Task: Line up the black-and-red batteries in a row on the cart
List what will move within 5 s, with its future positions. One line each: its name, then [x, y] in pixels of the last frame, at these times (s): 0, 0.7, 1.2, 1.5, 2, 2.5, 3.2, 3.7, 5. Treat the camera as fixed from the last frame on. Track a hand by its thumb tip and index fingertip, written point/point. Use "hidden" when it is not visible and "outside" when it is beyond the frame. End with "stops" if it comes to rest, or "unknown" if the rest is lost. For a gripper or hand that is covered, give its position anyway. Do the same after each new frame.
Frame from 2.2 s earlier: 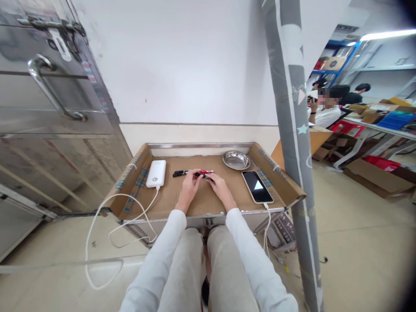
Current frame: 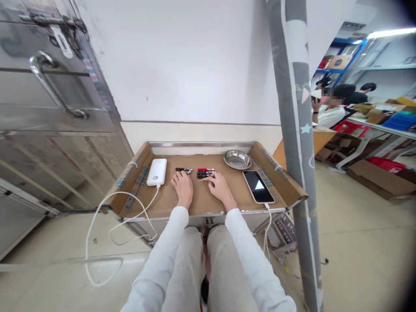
black marker pen: [183, 173] [207, 175] [203, 173] [199, 172] [205, 176] stops
black marker pen: [184, 169] [184, 169] [184, 169] [184, 169] [184, 169] [184, 169] [184, 169] [185, 170] [201, 171]
left hand: [187, 176]/[185, 175] [207, 180]/[208, 175] [203, 176]/[201, 169] [196, 173]/[195, 167] [203, 178]/[204, 175] [202, 179]/[205, 177] [203, 180]/[205, 180] [188, 174]/[187, 167] [198, 172]/[197, 168]
right hand: [211, 182]/[203, 180] [213, 179]/[210, 170] [209, 180]/[205, 174] [209, 180]/[206, 177] [215, 176]/[211, 174] [209, 180]/[206, 178] [214, 181]/[209, 180] [214, 185]/[204, 183] [209, 180]/[206, 174]

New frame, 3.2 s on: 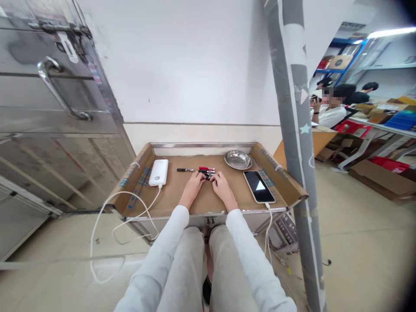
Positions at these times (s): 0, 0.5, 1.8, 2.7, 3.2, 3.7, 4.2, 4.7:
black marker pen: [185, 170] [186, 170] [201, 171] [202, 174] [206, 180] stops
left hand: [204, 180]/[206, 180] [189, 174]/[188, 168] [198, 173]/[198, 169] [195, 174]/[195, 172] [204, 181]/[204, 181] [207, 184]/[207, 184] [203, 180]/[204, 180] [189, 177]/[189, 175]
right hand: [215, 181]/[210, 180] [215, 185]/[205, 183] [210, 180]/[207, 174] [214, 177]/[211, 175] [213, 179]/[212, 176] [210, 183]/[207, 182] [212, 178]/[211, 178] [220, 178]/[219, 172]

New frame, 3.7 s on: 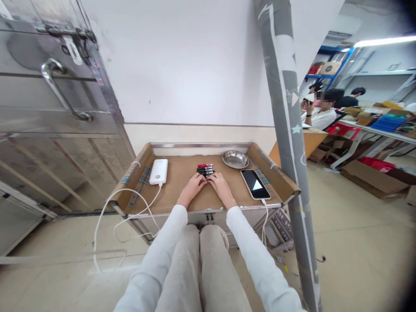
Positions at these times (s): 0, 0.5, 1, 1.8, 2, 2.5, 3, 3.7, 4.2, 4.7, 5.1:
black marker pen: [206, 178] [205, 177] [205, 177] [205, 177] [205, 177] [207, 175] [205, 175] [207, 175] [197, 169] [186, 170] [186, 170]
left hand: [206, 182]/[206, 183] [202, 178]/[203, 178] [188, 176]/[188, 174] [199, 180]/[201, 180] [200, 180]/[201, 179] [204, 177]/[205, 176] [202, 172]/[203, 172] [207, 179]/[207, 177] [200, 171]/[199, 169] [195, 172]/[197, 171] [202, 175]/[204, 175]
right hand: [208, 181]/[206, 180] [211, 177]/[210, 177] [218, 177]/[217, 171] [212, 179]/[209, 178] [211, 180]/[210, 178] [214, 172]/[212, 171] [212, 173]/[209, 172] [216, 171]/[213, 171] [210, 176]/[207, 163] [211, 175]/[210, 174] [210, 175]/[208, 175]

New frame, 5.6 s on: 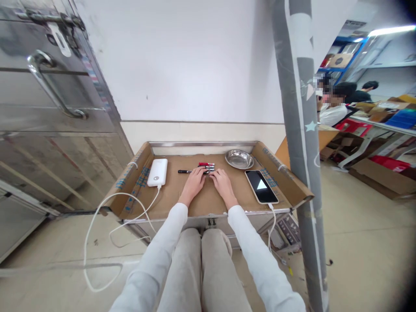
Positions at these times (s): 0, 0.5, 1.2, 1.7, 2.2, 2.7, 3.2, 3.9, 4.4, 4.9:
black marker pen: [208, 170] [208, 170] [208, 170] [208, 170] [208, 170] [206, 171] [206, 170] [207, 171] [208, 175] [196, 174]
black marker pen: [207, 173] [208, 173] [187, 173] stops
left hand: [205, 176]/[208, 172] [206, 176]/[206, 174] [191, 174]/[190, 173] [187, 177]/[191, 173] [196, 184]/[200, 182] [204, 177]/[207, 176] [204, 176]/[207, 176] [207, 177]/[209, 176] [211, 179]/[210, 178] [201, 175]/[202, 173]
right hand: [212, 175]/[209, 176] [217, 172]/[215, 172] [212, 179]/[210, 163] [216, 177]/[210, 172] [215, 176]/[212, 173] [212, 176]/[211, 176] [212, 176]/[208, 177] [210, 177]/[206, 176] [218, 173]/[216, 171] [211, 179]/[204, 167]

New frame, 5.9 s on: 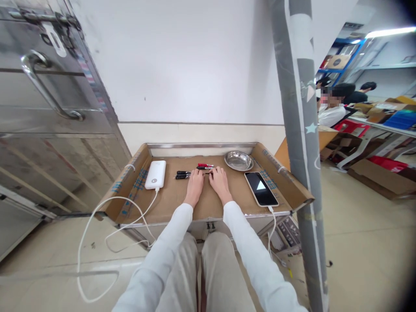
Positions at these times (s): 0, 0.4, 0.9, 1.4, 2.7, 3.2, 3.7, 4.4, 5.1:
red marker pen: [205, 166] [205, 166] [205, 166] [205, 166] [208, 174] [209, 173] [212, 172] stops
black marker pen: [205, 169] [205, 170] [206, 169] [205, 178] [182, 180] stops
left hand: [204, 176]/[205, 176] [204, 175]/[206, 177] [207, 174]/[211, 168] [206, 181]/[206, 179] [201, 176]/[203, 174] [205, 177]/[207, 177] [204, 178]/[209, 178] [207, 178]/[211, 177] [215, 181]/[215, 179]

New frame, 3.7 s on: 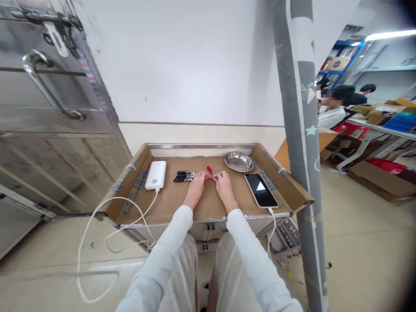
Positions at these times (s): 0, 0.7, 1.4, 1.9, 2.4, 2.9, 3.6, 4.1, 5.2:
red marker pen: [212, 172] [212, 173] [214, 174] [205, 177] [195, 177] [182, 183] [182, 183] [182, 183] [203, 169]
left hand: [204, 178]/[209, 178] [207, 178]/[211, 177] [215, 182]/[215, 179] [203, 180]/[205, 177] [197, 181]/[200, 177] [189, 185]/[193, 181] [203, 187]/[207, 187] [180, 187]/[180, 184] [202, 166]/[201, 164]
right hand: [216, 178]/[213, 178] [214, 178]/[211, 178] [220, 175]/[216, 173] [216, 177]/[212, 176] [207, 188]/[211, 167] [213, 187]/[212, 180] [215, 186]/[212, 180] [214, 186]/[211, 181] [214, 175]/[209, 174]

